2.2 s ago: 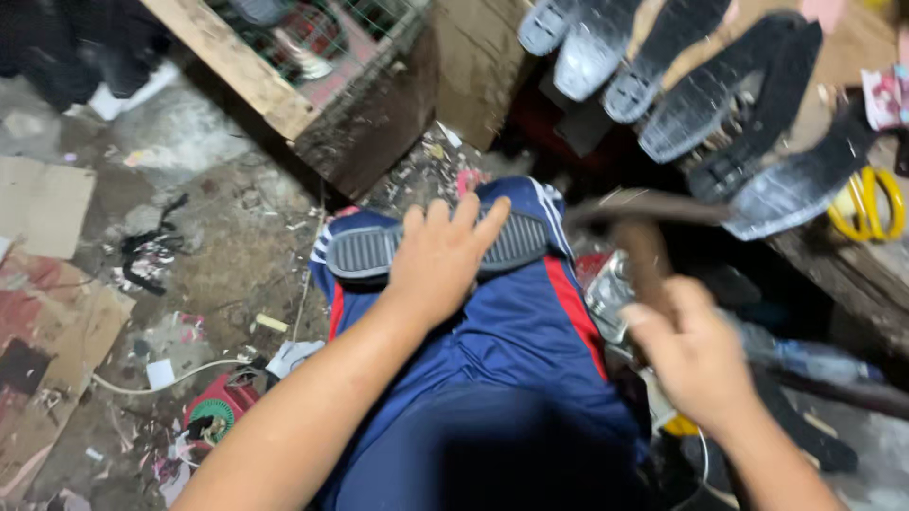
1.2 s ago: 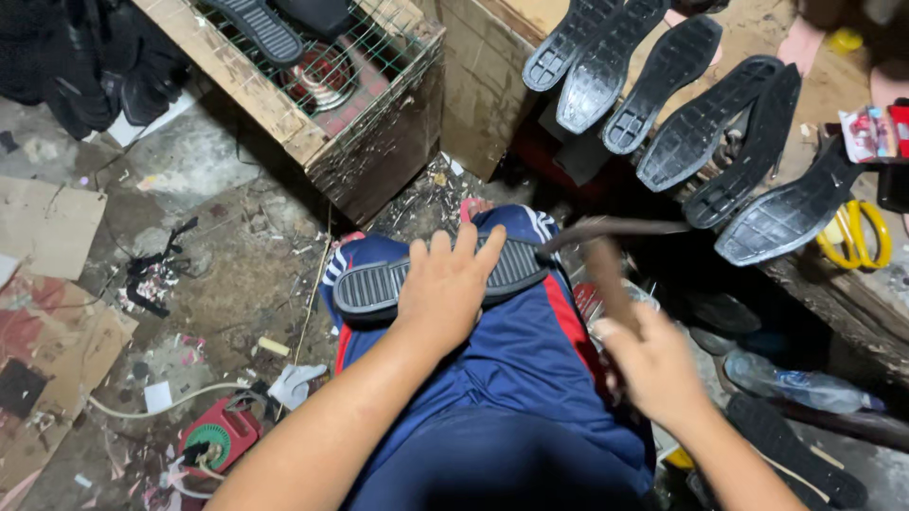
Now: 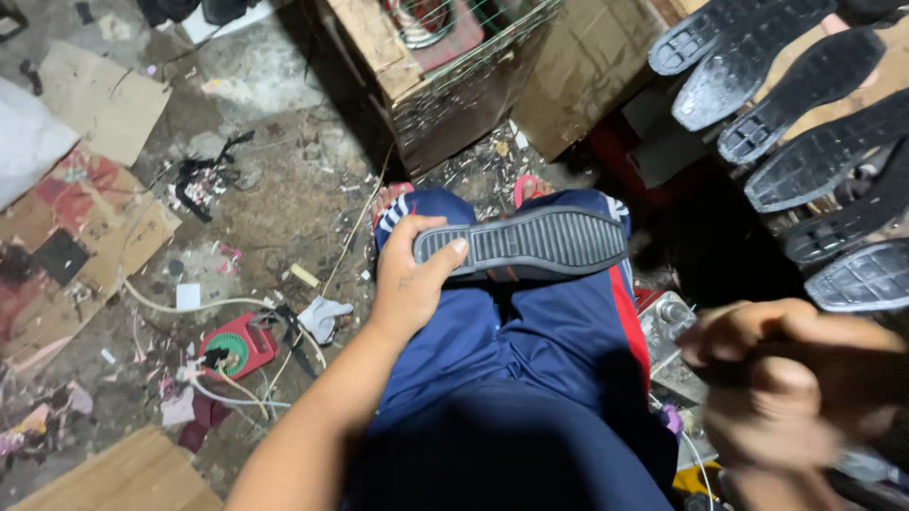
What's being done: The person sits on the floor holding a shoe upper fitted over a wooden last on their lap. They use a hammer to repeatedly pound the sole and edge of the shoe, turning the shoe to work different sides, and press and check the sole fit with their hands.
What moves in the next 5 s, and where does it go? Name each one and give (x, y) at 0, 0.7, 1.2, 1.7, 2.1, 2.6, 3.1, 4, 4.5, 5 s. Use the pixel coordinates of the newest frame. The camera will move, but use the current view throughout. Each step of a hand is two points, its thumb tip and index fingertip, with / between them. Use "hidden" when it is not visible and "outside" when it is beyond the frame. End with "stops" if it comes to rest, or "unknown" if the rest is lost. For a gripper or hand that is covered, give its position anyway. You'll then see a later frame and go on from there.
black shoe on wooden last: (520, 246) (518, 240) (484, 313) (476, 298) (485, 292) (475, 283) (493, 279) (425, 307) (426, 302) (418, 296)
hammer with wooden handle: (831, 369) (555, 267) (633, 320) (569, 255) (563, 220) (518, 185) (598, 230) (522, 258) (515, 249) (507, 272)
left hand: (457, 249)/(441, 230) (458, 224)/(448, 210) (479, 216)/(444, 244) (477, 204)/(446, 238) (480, 197)/(454, 226) (476, 183)/(453, 215) (488, 191)/(466, 202) (464, 202)/(422, 203) (467, 196)/(425, 206) (458, 190)/(425, 199)
right hand: (678, 343)/(677, 330) (559, 332)/(573, 324) (589, 336)/(590, 321) (525, 276)/(537, 273) (516, 249)/(537, 248) (480, 209)/(497, 212) (565, 249)/(572, 236) (481, 276)/(474, 231) (479, 266)/(469, 229) (484, 269)/(454, 231)

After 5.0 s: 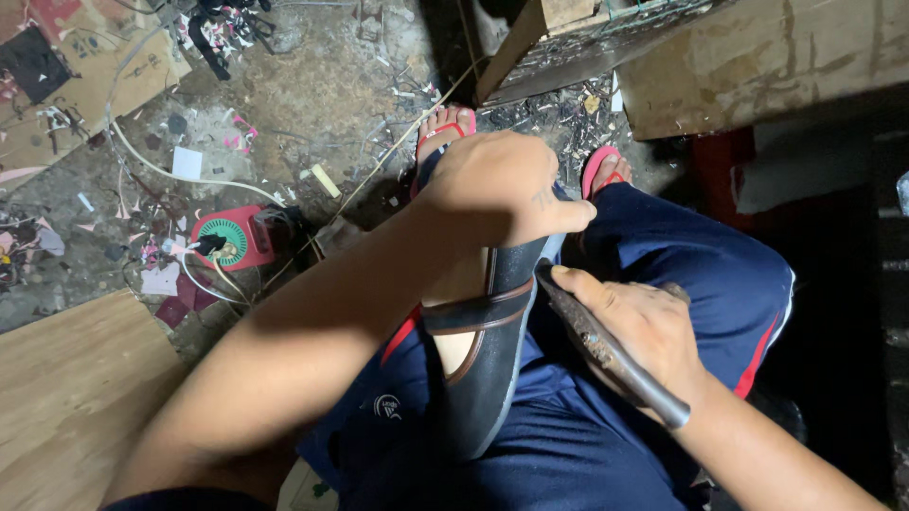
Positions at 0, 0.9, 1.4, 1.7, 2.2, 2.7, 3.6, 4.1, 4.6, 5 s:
black shoe on wooden last: (486, 319) (485, 323) (487, 317) (503, 337) (500, 289) (512, 279) (528, 295) (497, 323) (492, 317) (490, 310)
hammer with wooden handle: (611, 345) (634, 295) (646, 304) (643, 379) (671, 330) (700, 318) (733, 295) (635, 375) (675, 314) (648, 302)
left hand: (583, 217)/(526, 199) (575, 214)/(522, 190) (588, 216)/(546, 194) (606, 259)/(576, 232) (620, 215)/(595, 178) (624, 205)/(601, 167) (660, 230)/(629, 198) (586, 229)/(572, 186) (575, 216)/(564, 208) (567, 211)/(558, 196)
right hand: (577, 321)/(563, 271) (579, 287)/(560, 271) (588, 298)/(577, 274) (592, 352)/(585, 311) (597, 346)/(600, 322) (609, 335)/(620, 321) (638, 338)/(644, 326) (592, 380)/(612, 359) (607, 305)/(628, 304) (570, 287)/(621, 303)

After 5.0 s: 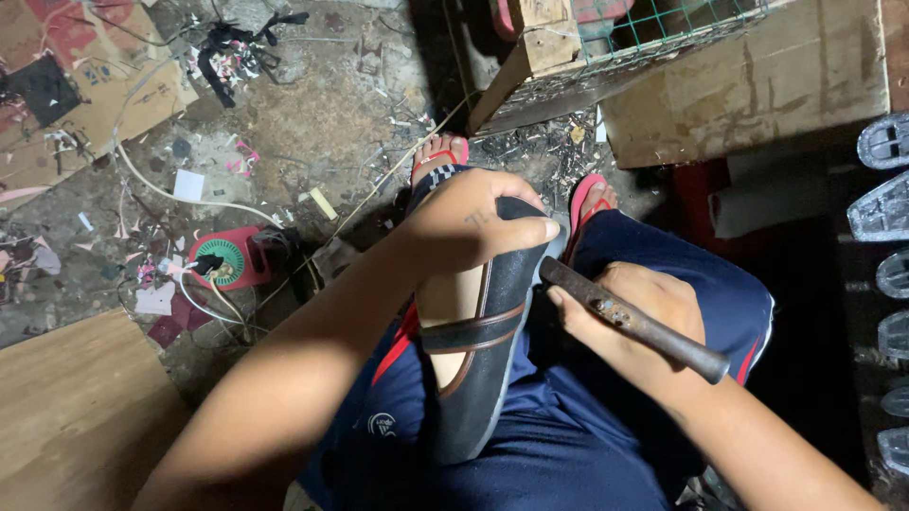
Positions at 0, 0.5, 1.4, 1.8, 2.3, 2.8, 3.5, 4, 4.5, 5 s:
black shoe on wooden last: (480, 324) (483, 324) (479, 313) (510, 361) (593, 466) outside outside outside (642, 484) (569, 410)
hammer with wooden handle: (622, 315) (647, 285) (648, 243) (725, 351) outside outside outside outside (726, 437) (712, 440)
left hand: (549, 233)/(542, 221) (553, 233)/(549, 223) (544, 228)/(533, 220) (558, 319)/(565, 248) outside/(660, 400) outside outside outside outside (489, 397)/(551, 380)
right hand: (553, 302)/(599, 317) (579, 286)/(617, 300) (584, 260)/(590, 259) (635, 333)/(676, 348) outside outside outside outside (729, 439)/(682, 396) (666, 445)/(663, 417)

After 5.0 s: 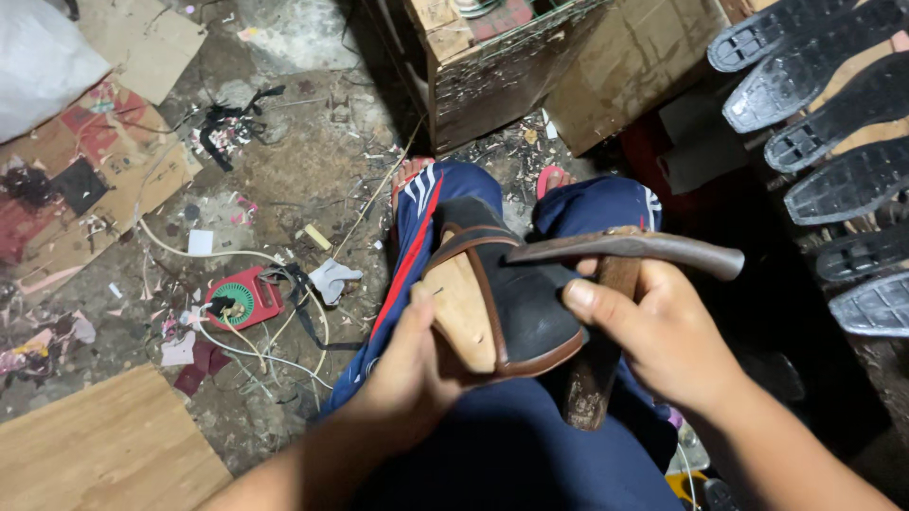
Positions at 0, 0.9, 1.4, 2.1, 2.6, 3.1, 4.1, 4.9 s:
black shoe on wooden last: (497, 291) (533, 267) (531, 244) (544, 237) (560, 234) (521, 287) (525, 269) (524, 270)
hammer with wooden handle: (615, 281) (624, 370) (631, 346) (637, 334) (640, 329) (672, 364) (637, 296) (638, 293)
left hand: (423, 289)/(487, 281) (513, 256)/(533, 254) (517, 254)/(532, 242) (526, 266)/(544, 244) (527, 302)/(546, 251) (526, 195)/(530, 198) (529, 189)/(517, 188) (538, 186)/(512, 192)
right hand: (576, 293)/(577, 279) (575, 350)/(610, 362) (579, 339)/(606, 347) (587, 335)/(614, 342) (589, 360)/(621, 325) (622, 356)/(629, 363) (596, 302)/(608, 315) (583, 295)/(607, 307)

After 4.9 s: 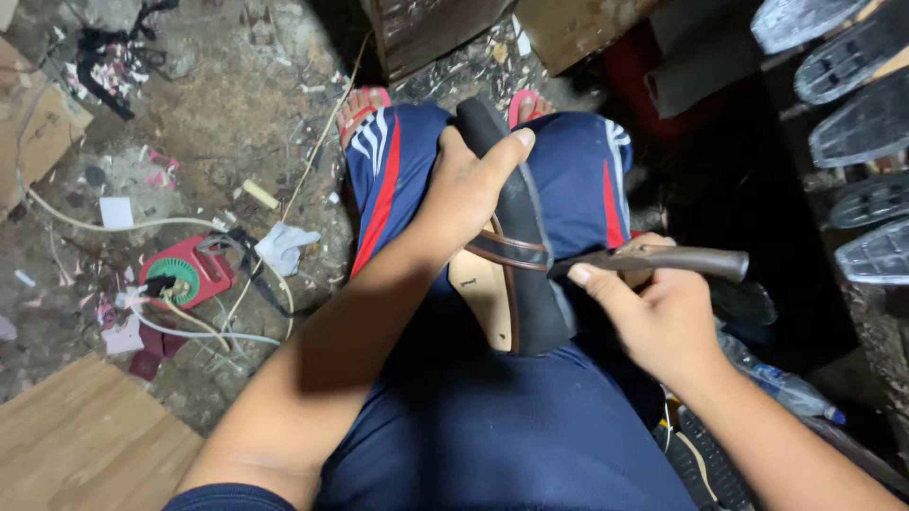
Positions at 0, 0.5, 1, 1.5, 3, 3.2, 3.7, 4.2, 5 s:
black shoe on wooden last: (508, 241) (506, 243) (478, 238) (460, 239) (449, 220) (446, 228) (444, 243) (441, 241) (442, 234)
hammer with wooden handle: (646, 270) (637, 247) (623, 241) (611, 240) (568, 195) (586, 151) (605, 228) (584, 228) (571, 262)
left hand: (523, 137)/(488, 142) (505, 146)/(490, 128) (470, 86)/(485, 93) (456, 100)/(453, 96) (436, 78)/(438, 81) (468, 67)/(464, 76) (488, 88)/(493, 104) stops
right hand: (582, 275)/(608, 285) (591, 241)/(609, 257) (566, 257)/(591, 266) (603, 270)/(603, 226) (509, 207)/(535, 195) (521, 191)/(535, 184) (570, 254)/(572, 188) (526, 243)/(513, 188) (509, 254)/(499, 210)

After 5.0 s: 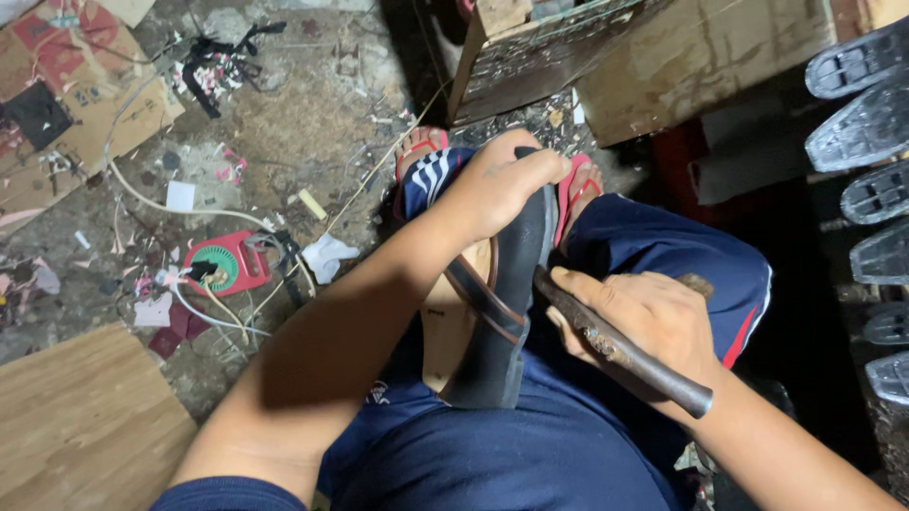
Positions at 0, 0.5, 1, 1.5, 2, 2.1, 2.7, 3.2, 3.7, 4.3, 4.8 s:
black shoe on wooden last: (491, 284) (486, 286) (479, 278) (482, 281) (490, 257) (492, 256) (496, 243) (505, 245) (589, 303) (621, 368) (631, 433)
hammer with wooden handle: (618, 338) (658, 295) (636, 277) (648, 308) (629, 256) (632, 246) (625, 182) (640, 137) (768, 277) (781, 461) (825, 501)
left hand: (564, 162)/(557, 175) (556, 162)/(551, 172) (538, 129)/(542, 156) (538, 130)/(541, 163) (543, 114)/(550, 141) (542, 119)/(549, 147) (544, 116)/(551, 146) (554, 119)/(564, 142) (638, 356)/(621, 248) (634, 435)/(631, 312) (646, 500)/(666, 376)
right hand: (558, 318)/(558, 277) (598, 286)/(603, 271) (604, 286)/(614, 249) (588, 307)/(589, 265) (567, 246)/(577, 228) (569, 236)/(578, 218) (576, 174)/(578, 177) (581, 151)/(590, 155) (696, 294)/(693, 274) (660, 420)/(713, 425) (681, 479)/(721, 479)

